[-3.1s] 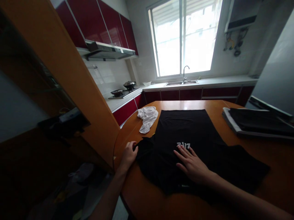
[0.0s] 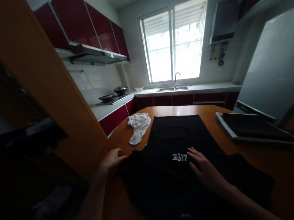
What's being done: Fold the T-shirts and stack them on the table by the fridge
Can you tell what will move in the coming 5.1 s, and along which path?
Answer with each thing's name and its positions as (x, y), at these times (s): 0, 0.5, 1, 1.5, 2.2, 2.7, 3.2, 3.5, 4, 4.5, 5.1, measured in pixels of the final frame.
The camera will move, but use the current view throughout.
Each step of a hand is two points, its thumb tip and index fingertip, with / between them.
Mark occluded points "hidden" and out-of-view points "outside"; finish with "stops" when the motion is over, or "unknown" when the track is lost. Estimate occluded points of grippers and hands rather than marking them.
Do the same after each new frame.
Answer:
left hand: (127, 157)/(123, 154) (130, 161)/(124, 164) (137, 154)/(130, 155) (165, 152)/(162, 148) (151, 148)/(149, 148) (151, 149)/(147, 150) (152, 149)/(147, 149) (149, 150)/(147, 150) (150, 143)/(152, 141) (154, 182)/(157, 161) (142, 152)/(145, 144)
right hand: (190, 162)/(185, 153) (189, 162)/(185, 155) (189, 163)/(184, 157) (189, 163)/(184, 157) (183, 178)/(175, 172) (180, 183)/(173, 178) (143, 218)/(142, 216) (141, 199)/(143, 200) (156, 164)/(151, 161) (158, 167)/(154, 155) (158, 168)/(153, 155)

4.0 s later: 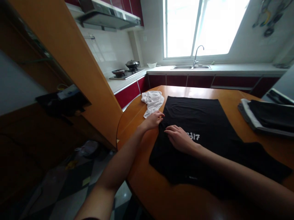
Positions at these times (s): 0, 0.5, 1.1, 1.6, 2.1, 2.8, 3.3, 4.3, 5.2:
left hand: (163, 119)/(165, 118) (166, 150)/(169, 135) (156, 125)/(158, 119) (162, 131)/(164, 123) (162, 130)/(164, 122) (161, 126)/(161, 119) (161, 126)/(161, 120) (197, 139)/(197, 129) (245, 164)/(248, 150)
right hand: (169, 136)/(163, 134) (170, 140)/(166, 129) (169, 140)/(165, 130) (169, 140)/(165, 129) (168, 140)/(165, 128) (227, 141)/(221, 132) (277, 156)/(272, 146) (274, 154)/(265, 147) (266, 160)/(265, 151)

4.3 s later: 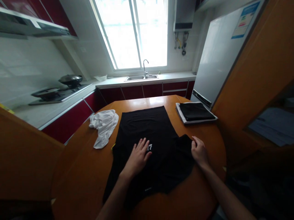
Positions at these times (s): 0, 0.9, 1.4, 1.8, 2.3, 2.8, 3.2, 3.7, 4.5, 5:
left hand: (150, 153)/(150, 142) (182, 157)/(182, 145) (172, 143)/(175, 143) (170, 139)/(171, 137) (169, 142)/(167, 135) (167, 153)/(170, 147) (168, 146)/(169, 139) (168, 145)/(169, 137) (166, 144)/(166, 144) (173, 151)/(174, 141)
right hand: (194, 141)/(191, 137) (193, 146)/(192, 140) (185, 143)/(186, 143) (177, 137)/(173, 136) (174, 134)/(174, 136) (172, 134)/(172, 135) (180, 129)/(177, 128) (177, 129)/(175, 129) (172, 135)/(172, 135) (172, 134)/(171, 130)

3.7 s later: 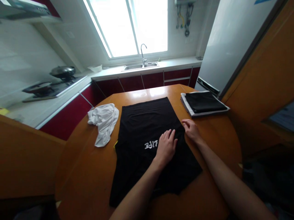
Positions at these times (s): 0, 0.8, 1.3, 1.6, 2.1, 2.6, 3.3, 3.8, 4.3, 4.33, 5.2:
left hand: (175, 140)/(175, 132) (172, 139)/(172, 138) (181, 146)/(181, 135) (186, 149)/(184, 135) (170, 139)/(172, 128) (124, 153)/(127, 145) (135, 156)/(133, 144) (136, 157)/(133, 145) (144, 185)/(147, 166) (145, 186)/(148, 167) (131, 213)/(137, 203)
right hand: (184, 123)/(181, 122) (178, 129)/(178, 129) (178, 127)/(177, 123) (188, 121)/(184, 119) (189, 121)/(185, 119) (174, 135)/(169, 129) (168, 140)/(170, 130) (168, 139)/(171, 128) (169, 175)/(165, 157) (170, 176)/(165, 157) (191, 186)/(181, 176)

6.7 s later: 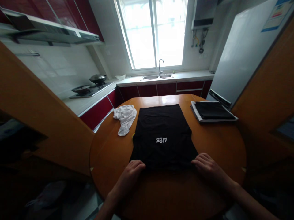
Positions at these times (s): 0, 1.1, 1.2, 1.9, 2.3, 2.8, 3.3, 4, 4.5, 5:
black printed T-shirt: (162, 136) (161, 136) (162, 139) (163, 144) (163, 139) (163, 137) (163, 136) stops
left hand: (141, 168)/(145, 170) (132, 175)/(140, 174) (132, 178)/(139, 177) (132, 163)/(134, 167) (140, 140)/(138, 142) (140, 135)/(139, 136) (141, 133)/(140, 133) (130, 157)/(128, 160) (132, 157)/(130, 163) (145, 152)/(144, 142)
right hand: (196, 164)/(191, 165) (203, 169)/(195, 168) (204, 170)/(196, 170) (200, 153)/(199, 157) (182, 132)/(185, 134) (182, 129)/(183, 130) (182, 127)/(182, 128) (192, 143)/(195, 148) (196, 145)/(198, 150) (181, 151)/(179, 140)

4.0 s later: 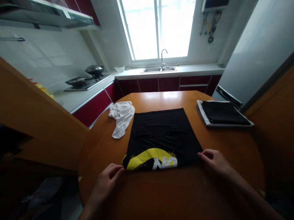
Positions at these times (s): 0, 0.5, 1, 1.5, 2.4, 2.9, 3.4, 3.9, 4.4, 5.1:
left hand: (123, 168)/(123, 170) (126, 169)/(125, 174) (142, 161)/(141, 149) (136, 136)/(136, 136) (145, 142)/(147, 135) (146, 158)/(147, 146) (154, 149)/(153, 137) (148, 147)/(148, 136) (119, 157)/(121, 149) (121, 175)/(132, 173)
right hand: (198, 153)/(201, 159) (202, 156)/(205, 161) (185, 162)/(182, 148) (184, 131)/(184, 132) (179, 135)/(177, 128) (182, 148)/(184, 138) (170, 138)/(173, 129) (177, 142)/(175, 133) (198, 144)/(194, 137) (204, 159)/(196, 157)

